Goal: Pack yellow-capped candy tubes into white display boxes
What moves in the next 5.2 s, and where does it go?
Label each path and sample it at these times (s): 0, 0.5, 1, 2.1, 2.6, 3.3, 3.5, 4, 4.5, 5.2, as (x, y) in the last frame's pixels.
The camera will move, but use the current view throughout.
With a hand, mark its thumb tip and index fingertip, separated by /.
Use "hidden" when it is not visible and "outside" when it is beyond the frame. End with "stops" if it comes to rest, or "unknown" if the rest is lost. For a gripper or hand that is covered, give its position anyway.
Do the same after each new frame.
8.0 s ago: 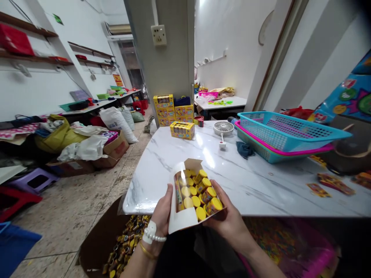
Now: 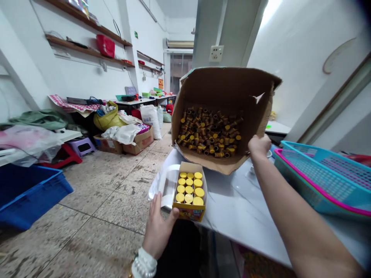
open display box with white windowed lid: (189, 192) (191, 192) (190, 194) (187, 202) (189, 201) (177, 210) (172, 208) (169, 207) (170, 215) (170, 220)
large cardboard carton of candy tubes: (220, 120) (220, 122) (220, 122) (221, 134) (229, 135) (225, 136) stops
yellow-capped candy tube: hidden hidden hidden hidden hidden hidden hidden (193, 179) (190, 181) (169, 171)
left hand: (172, 199)/(157, 189) (177, 190)/(166, 188) (178, 200)/(175, 194) (173, 210)/(169, 202) (176, 212)/(171, 204) (160, 200)/(176, 197) (152, 200)/(173, 198) (148, 201)/(169, 196) (148, 205)/(171, 204) (146, 212)/(170, 210)
right hand: (251, 133)/(256, 132) (255, 141)/(256, 139) (257, 147)/(258, 144) (253, 164)/(256, 160) (244, 184)/(265, 175) (193, 199)/(191, 187) (185, 196)/(180, 186) (192, 182)/(194, 172) (189, 186)/(192, 178) (189, 181)/(188, 173)

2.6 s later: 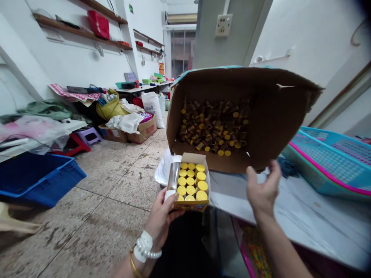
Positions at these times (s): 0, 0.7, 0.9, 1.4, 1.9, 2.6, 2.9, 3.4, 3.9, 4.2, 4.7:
open display box with white windowed lid: (191, 182) (180, 191) (175, 189) (174, 188) (174, 196) (174, 200) (173, 203) (181, 189) (180, 175) (184, 175) (186, 182)
yellow-capped candy tube: hidden hidden hidden (195, 164) (192, 165) (171, 156) stops
yellow-capped candy tube: hidden hidden hidden hidden hidden (193, 165) (192, 176) (188, 173) (188, 173) (188, 173) (190, 179)
left hand: (178, 192)/(175, 186) (164, 182)/(179, 180) (156, 182)/(176, 180) (152, 183)/(173, 179) (153, 186)/(174, 186) (151, 192)/(174, 191) (148, 194)/(173, 190) (161, 188)/(176, 185) (173, 186)/(162, 188) (173, 188)/(170, 170) (187, 177)/(186, 171)
right hand: (245, 166)/(267, 158) (195, 180)/(193, 171) (187, 178)/(183, 170) (194, 167)/(196, 158) (191, 169)/(194, 162) (191, 166)/(190, 159) (193, 177)/(190, 170) (194, 193)/(193, 175) (193, 165)/(189, 155) (199, 164)/(195, 156) (192, 169)/(186, 161)

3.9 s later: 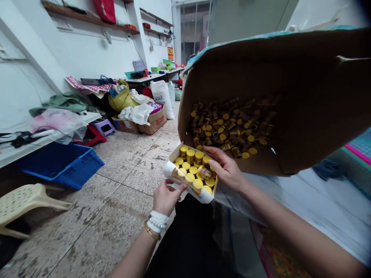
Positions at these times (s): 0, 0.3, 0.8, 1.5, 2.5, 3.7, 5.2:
open display box with white windowed lid: (194, 171) (198, 171) (199, 178) (197, 176) (191, 174) (198, 183) (200, 176)
yellow-capped candy tube: hidden hidden hidden (238, 151) (213, 175) (215, 185) hidden
left hand: (186, 183)/(174, 183) (186, 185)/(183, 167) (202, 174)/(201, 167) (206, 176)/(209, 166) (177, 171)/(159, 151) (174, 172)/(168, 164) (173, 162)/(177, 161)
right hand: (210, 162)/(204, 150) (215, 159)/(210, 151) (207, 165)/(199, 155) (231, 156)/(236, 145) (204, 173)/(197, 166) (217, 163)/(201, 159) (239, 158)/(237, 156)

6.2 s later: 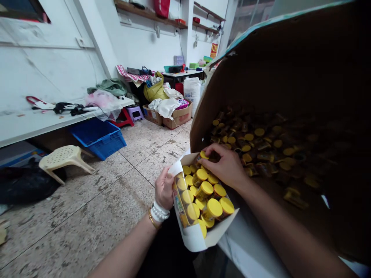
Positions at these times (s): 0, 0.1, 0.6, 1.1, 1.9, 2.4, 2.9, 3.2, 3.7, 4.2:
yellow-capped candy tube: (202, 158) (198, 162) (197, 163) hidden hidden hidden hidden hidden hidden hidden
yellow-capped candy tube: hidden hidden (211, 150) (198, 165) (196, 171) (196, 171) hidden hidden hidden hidden
yellow-capped candy tube: hidden hidden hidden hidden hidden hidden (200, 158) (197, 165) hidden hidden
left hand: (171, 173)/(179, 171) (171, 173)/(179, 171) (171, 172)/(179, 174) (171, 174)/(179, 174) (171, 173)/(180, 172) (173, 173)/(172, 159) (174, 172)/(180, 168) (174, 173)/(180, 171) (173, 172)/(180, 167) (173, 172)/(169, 157)
right hand: (201, 159)/(205, 158) (204, 158)/(206, 161) (214, 160)/(209, 155) (195, 168)/(190, 163) (236, 167)/(227, 163) (214, 166)/(206, 156) (204, 158)/(200, 154) (198, 169)/(188, 171) (197, 181)/(189, 161) (211, 191)/(197, 173)

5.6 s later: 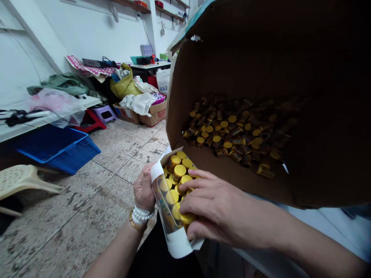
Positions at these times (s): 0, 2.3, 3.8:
right hand: (185, 231)/(186, 222) (177, 221)/(172, 215) (177, 192)/(175, 186)

